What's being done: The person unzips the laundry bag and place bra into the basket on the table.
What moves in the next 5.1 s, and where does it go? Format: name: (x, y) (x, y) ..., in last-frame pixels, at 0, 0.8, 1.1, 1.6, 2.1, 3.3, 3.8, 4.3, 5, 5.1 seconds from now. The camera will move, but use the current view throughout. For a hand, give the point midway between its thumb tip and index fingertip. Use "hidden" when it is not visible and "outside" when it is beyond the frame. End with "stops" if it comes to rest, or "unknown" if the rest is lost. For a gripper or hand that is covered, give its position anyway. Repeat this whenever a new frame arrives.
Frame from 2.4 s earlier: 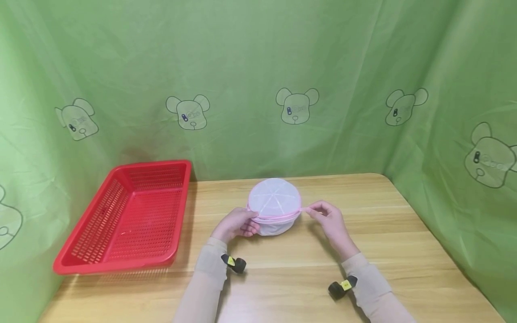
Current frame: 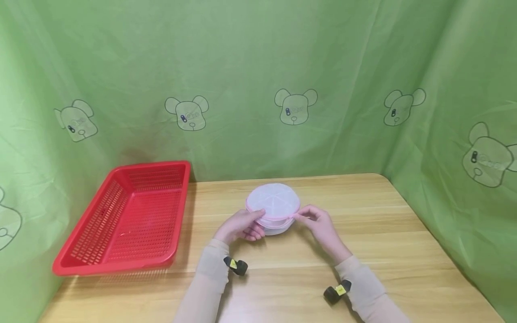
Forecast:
right hand: (306, 214) (304, 216) (305, 215) (307, 214) (308, 213) (312, 211) (313, 211) (314, 210) (317, 208) (317, 208)

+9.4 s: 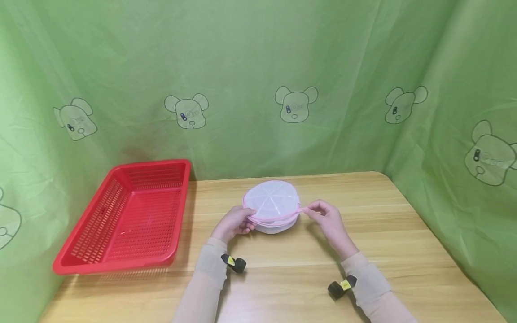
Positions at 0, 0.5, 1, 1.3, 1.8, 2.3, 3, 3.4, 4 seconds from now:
left hand: (269, 212) (269, 214) (269, 217) (269, 216) (270, 214) (263, 208) (260, 209) stops
right hand: (316, 208) (318, 207) (318, 207) (318, 207) (318, 208) (318, 210) (321, 206) (319, 202) (302, 203)

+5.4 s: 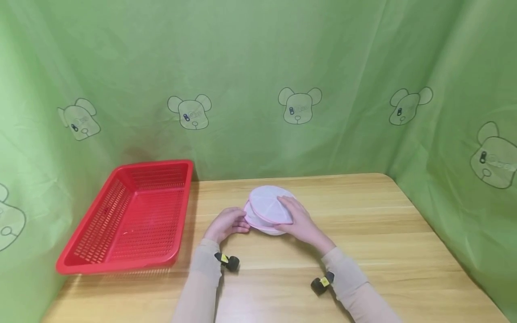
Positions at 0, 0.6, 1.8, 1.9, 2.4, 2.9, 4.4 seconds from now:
right hand: (289, 210) (292, 210) (297, 204) (298, 203) (301, 200) (305, 198) (315, 192)

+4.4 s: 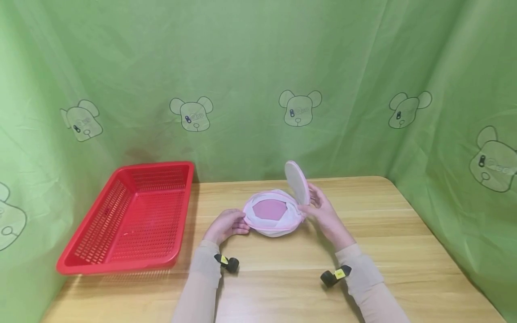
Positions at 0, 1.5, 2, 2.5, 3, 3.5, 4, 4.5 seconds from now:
round white mesh laundry bag with pink zipper: (279, 212) (286, 212) (287, 211) stops
right hand: (315, 194) (330, 192) (333, 193) (336, 194) (340, 194) (345, 194) (353, 196) (355, 198)

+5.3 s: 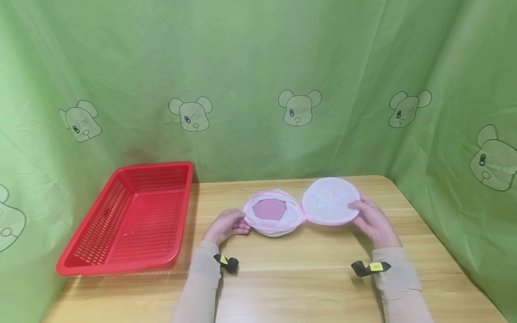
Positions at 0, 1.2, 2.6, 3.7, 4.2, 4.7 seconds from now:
right hand: (361, 197) (362, 205) (363, 204) (370, 202) (371, 200) (355, 201)

